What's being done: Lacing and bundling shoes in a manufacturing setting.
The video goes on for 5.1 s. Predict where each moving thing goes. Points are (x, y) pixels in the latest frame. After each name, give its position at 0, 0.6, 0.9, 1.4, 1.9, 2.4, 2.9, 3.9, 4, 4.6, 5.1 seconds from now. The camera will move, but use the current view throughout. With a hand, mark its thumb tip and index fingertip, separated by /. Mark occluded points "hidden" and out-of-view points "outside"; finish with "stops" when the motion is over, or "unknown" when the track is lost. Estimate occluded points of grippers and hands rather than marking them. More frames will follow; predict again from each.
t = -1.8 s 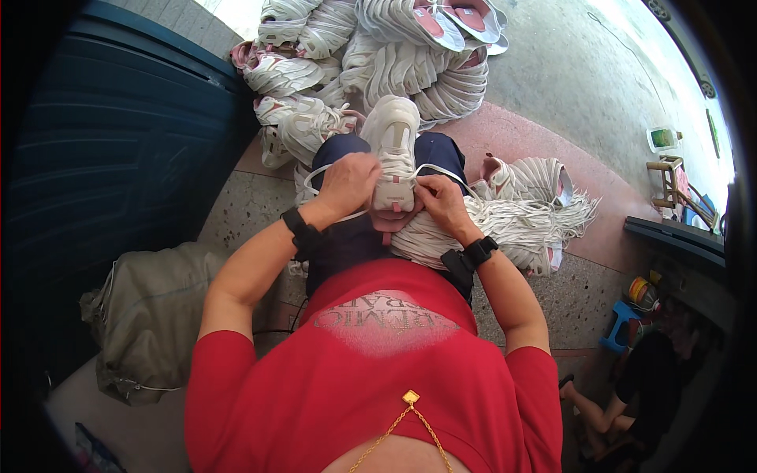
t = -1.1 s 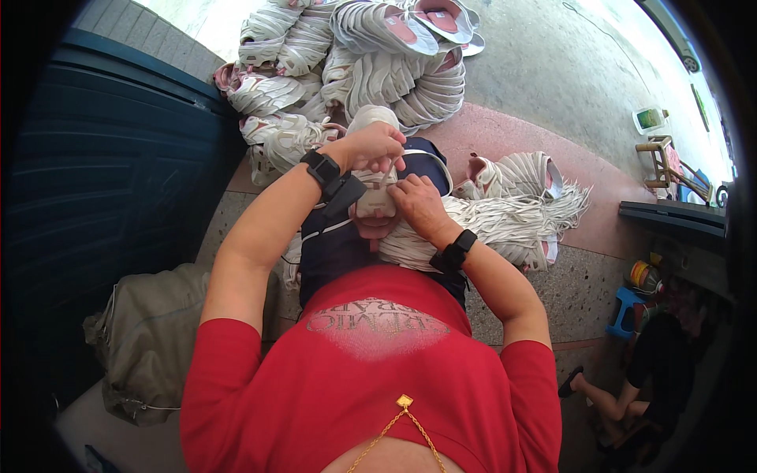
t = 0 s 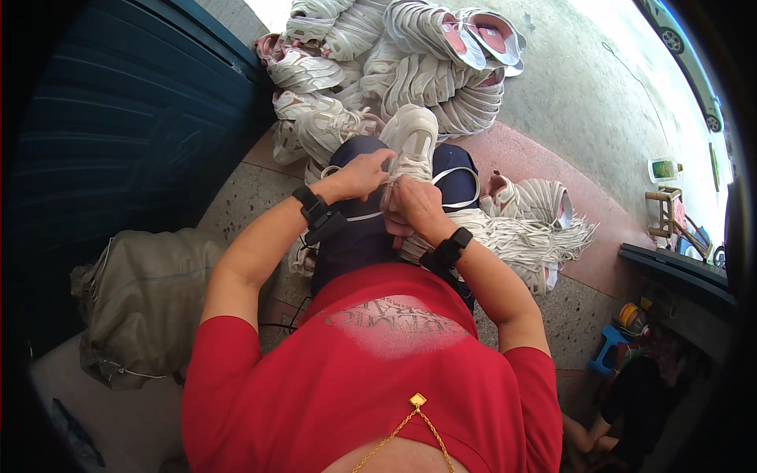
white and pink laced shoe upper: (409, 160) (410, 159) (411, 174) (418, 174) (413, 173) (411, 170) (411, 169) (418, 168) (418, 169) (413, 172) (414, 161)
white shoelace: (400, 173) (396, 173) (418, 179) (420, 178) (411, 186) (409, 185) (410, 184) (428, 181) (424, 182) (415, 185) (431, 198)
left hand: (387, 178)/(394, 159) (387, 168)/(385, 151) (393, 171)/(393, 159) (358, 84)/(365, 95) (357, 154)/(361, 163) (377, 187)/(375, 185) (389, 191)/(385, 185) (415, 187)/(411, 178) (418, 185)/(412, 176) (384, 182)/(395, 165) (424, 194)/(418, 189)
right hand: (397, 194)/(403, 194) (396, 200)/(397, 199) (586, 148)/(581, 169) (626, 116)/(616, 117) (446, 204)/(445, 206) (435, 202)/(434, 197) (434, 198)/(438, 201) (436, 209)/(430, 201) (438, 208)/(432, 199) (442, 174)/(438, 176) (440, 215)/(447, 221)

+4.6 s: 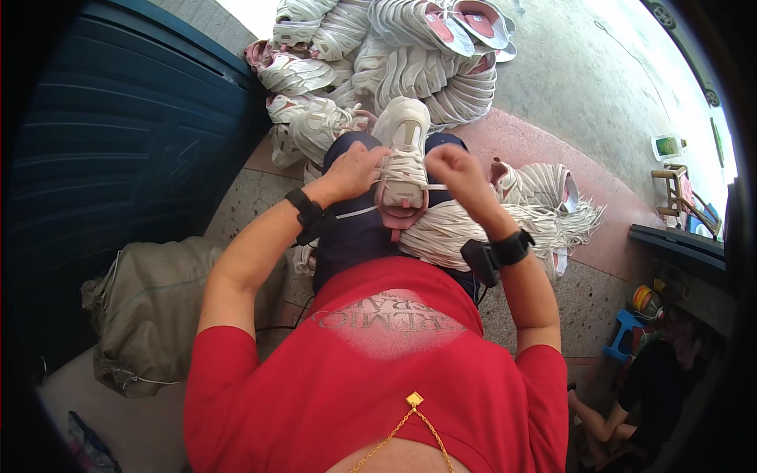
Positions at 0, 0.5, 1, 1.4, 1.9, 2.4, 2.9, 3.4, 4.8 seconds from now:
white shoelace: (405, 175) (424, 188) (424, 182) (406, 182) (397, 174) (418, 179) (409, 181) stops
left hand: (375, 175)/(385, 158) (416, 184)/(411, 180) (424, 181)/(420, 175) (384, 159)/(389, 148) (374, 173)/(378, 153) (417, 173)/(427, 163) (310, 85)/(322, 89) (369, 192)/(365, 192) (377, 192)/(377, 188)
right hand: (429, 162)/(426, 164) (433, 204)/(442, 210) (405, 203)/(418, 209) (451, 198)/(461, 202) (386, 193)/(393, 191) (564, 154)/(561, 176) (512, 135)/(503, 138) (436, 195)/(435, 195) (428, 200)/(426, 191)

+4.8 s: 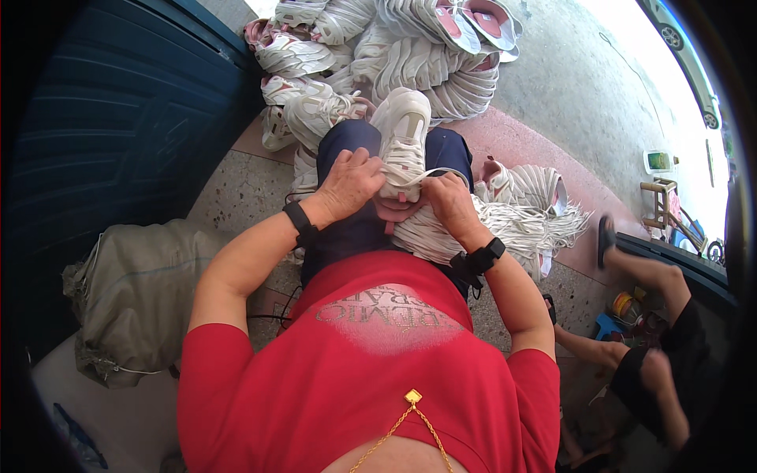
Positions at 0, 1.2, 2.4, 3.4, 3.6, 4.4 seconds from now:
strung bundle of laced shoe uppers: (304, 180) (304, 180) (112, 305) outside (254, 459) (229, 435)
left hand: (375, 185)/(376, 180) (264, 195)/(267, 192) (42, 205)/(60, 203) outside outside (212, 141)/(218, 136)
right hand: (427, 196)/(426, 187) (436, 162)/(441, 149) outside outside outside (515, 98)/(512, 91)

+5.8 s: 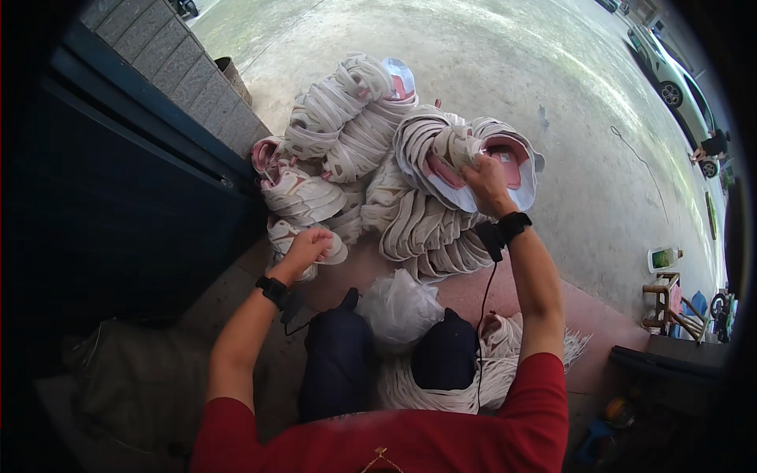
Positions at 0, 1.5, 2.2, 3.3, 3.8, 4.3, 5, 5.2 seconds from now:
tied bundle of nested shoe uppers: (461, 160) (468, 174) (361, 143) (355, 120) stops
tied bundle of nested shoe uppers: (432, 231) (432, 231) (451, 228) (440, 221) (412, 222) (399, 221) (413, 222) (413, 227)
left hand: (328, 242)/(331, 239) (433, 115)/(417, 110) (321, 75)/(316, 78) (340, 127)/(344, 109) (398, 245)/(403, 241) (406, 222)/(391, 225) (428, 144)/(429, 150) (463, 199)/(464, 208)
right hand: (465, 175)/(472, 174) (540, 201)/(532, 185) (509, 242)/(510, 221) (442, 228)/(448, 198) (432, 230)/(423, 221) (418, 226)/(411, 217) (425, 231)/(425, 232) (414, 227)/(413, 222)

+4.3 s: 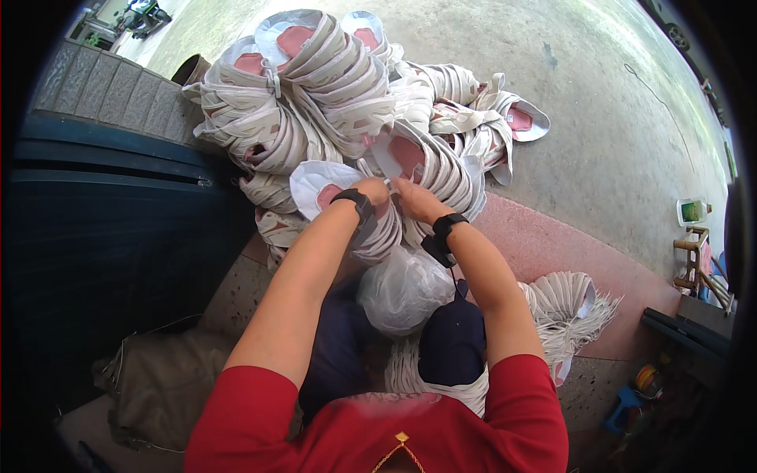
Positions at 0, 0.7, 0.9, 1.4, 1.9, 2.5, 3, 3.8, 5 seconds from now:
tied bundle of nested shoe uppers: (393, 189) (402, 193) (400, 204) (407, 190) (399, 195) (395, 199) (399, 197) (401, 201) (400, 205)
left hand: (390, 193)/(376, 199) (365, 103)/(367, 111) (408, 170)/(415, 181) (406, 207)/(408, 206) (384, 191)/(386, 201) (364, 209)/(365, 216) (401, 232)/(404, 226) (395, 197)/(391, 202) (388, 183)/(394, 180)
right hand: (402, 196)/(393, 188) (407, 202)/(409, 203) (390, 202)/(389, 194) (407, 177)/(397, 187) (425, 178)/(422, 192) (383, 201)/(385, 208) (399, 204)/(407, 213) (409, 188)/(410, 195) (423, 176)/(414, 190)

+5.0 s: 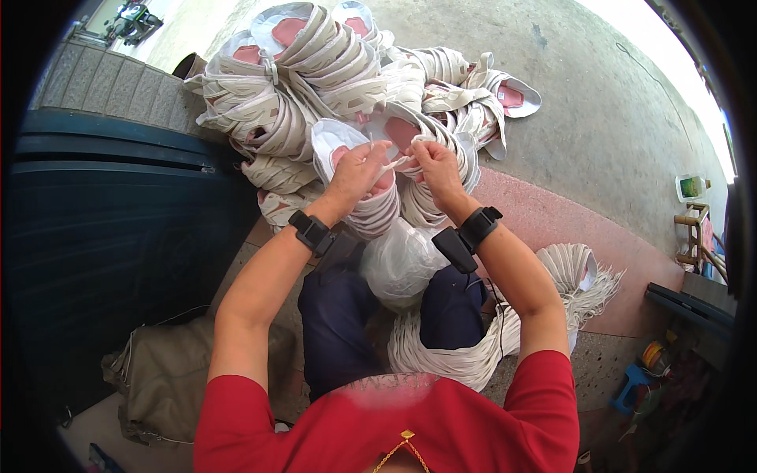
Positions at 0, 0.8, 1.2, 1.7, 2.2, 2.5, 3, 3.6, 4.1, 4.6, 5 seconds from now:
tied bundle of nested shoe uppers: (395, 169) (391, 169) (391, 169) (391, 168) (390, 168) (382, 167) (380, 167) (373, 191) (379, 187) (217, 441) (185, 451)
white and pink unlaced shoe upper: hidden hidden hidden hidden hidden hidden (393, 134) (397, 121) (474, 141) outside (284, 332)
left hand: (382, 147)/(389, 147) (395, 171)/(396, 167) (389, 169)/(392, 172) (379, 164)/(380, 169) (370, 179)/(368, 171) (367, 182)/(364, 173) (322, 153)/(305, 146) (370, 128)/(373, 119) (375, 188)/(374, 194) (59, 174)/(71, 221) (123, 366)/(129, 380)
right hand: (415, 142)/(408, 156) (401, 159)/(396, 166) (397, 167)/(396, 156) (393, 158)/(391, 163) (415, 151)/(414, 146) (433, 155)/(435, 145) (416, 159)/(413, 151) (406, 160)/(400, 152) (485, 171)/(469, 162) unknown

